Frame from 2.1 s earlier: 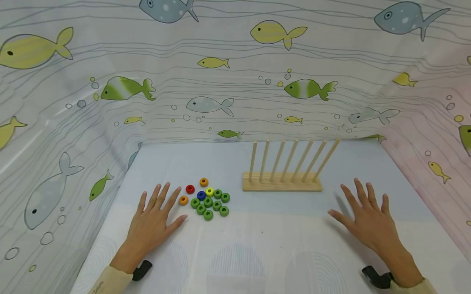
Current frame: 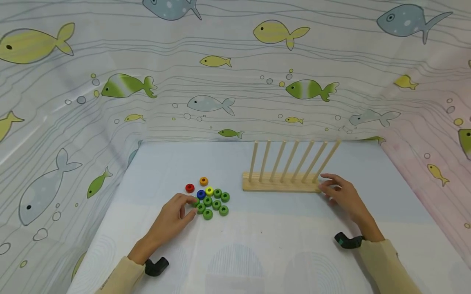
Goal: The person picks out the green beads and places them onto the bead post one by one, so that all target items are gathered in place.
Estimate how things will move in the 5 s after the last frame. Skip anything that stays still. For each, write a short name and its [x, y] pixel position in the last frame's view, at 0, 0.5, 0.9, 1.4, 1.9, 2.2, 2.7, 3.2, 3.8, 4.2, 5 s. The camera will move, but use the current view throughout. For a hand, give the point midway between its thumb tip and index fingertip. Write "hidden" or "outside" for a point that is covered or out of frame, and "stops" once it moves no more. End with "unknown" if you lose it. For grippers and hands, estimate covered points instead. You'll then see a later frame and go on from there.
green bead: [195, 203] [195, 203] [195, 203] [195, 203] [195, 202] [194, 202] [196, 197] [197, 191] [205, 184] [212, 176] [228, 161]
left hand: [192, 208] [194, 209] [192, 204] [191, 204] [191, 205] [190, 206] [192, 200] [194, 193] [202, 187] [208, 179] [225, 163]

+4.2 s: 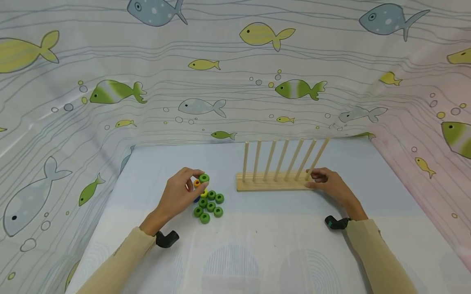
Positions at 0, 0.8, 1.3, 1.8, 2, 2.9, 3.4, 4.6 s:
green bead: [204, 178] [219, 163] [231, 151] [248, 141] [257, 138] [297, 138] [314, 136] [328, 137]
left hand: [201, 181] [217, 164] [228, 152] [246, 142] [256, 138] [297, 139] [315, 137] [328, 136]

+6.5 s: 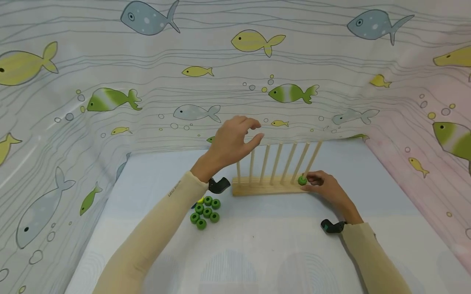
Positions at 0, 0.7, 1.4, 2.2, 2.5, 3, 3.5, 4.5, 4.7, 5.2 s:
left hand: [258, 131] [226, 145] [206, 172] [198, 197] [194, 204] [192, 214] [190, 219] [191, 220] [192, 218] [194, 214]

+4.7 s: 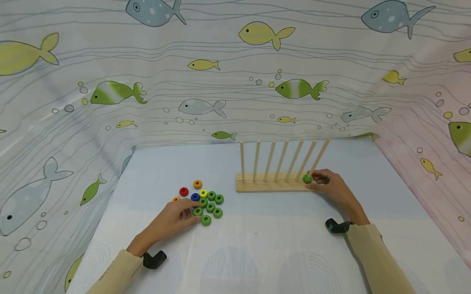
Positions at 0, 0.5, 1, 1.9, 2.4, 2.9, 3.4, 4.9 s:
green bead: [198, 212] [201, 206] [203, 204] [206, 195] [208, 190] [211, 183] [217, 178] [226, 163]
left hand: [196, 214] [197, 210] [200, 207] [204, 198] [206, 192] [210, 186] [214, 181] [223, 165]

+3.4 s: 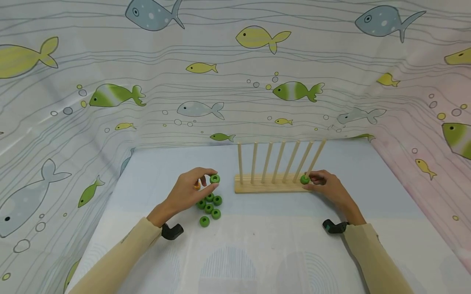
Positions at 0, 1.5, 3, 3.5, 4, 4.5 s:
green bead: [215, 179] [224, 163] [232, 146] [238, 143] [244, 140] [253, 140]
left hand: [212, 182] [221, 166] [230, 148] [235, 145] [242, 142] [251, 142]

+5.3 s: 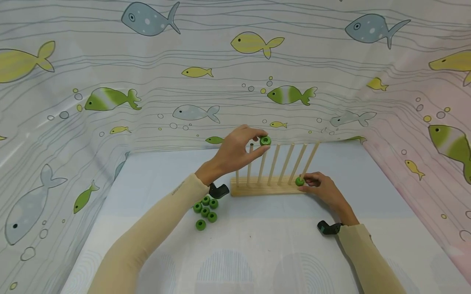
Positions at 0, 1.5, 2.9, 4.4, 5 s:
green bead: [265, 141] [305, 140] [315, 152] [301, 178] [301, 178]
left hand: [264, 142] [305, 141] [317, 141] [279, 142] [253, 142]

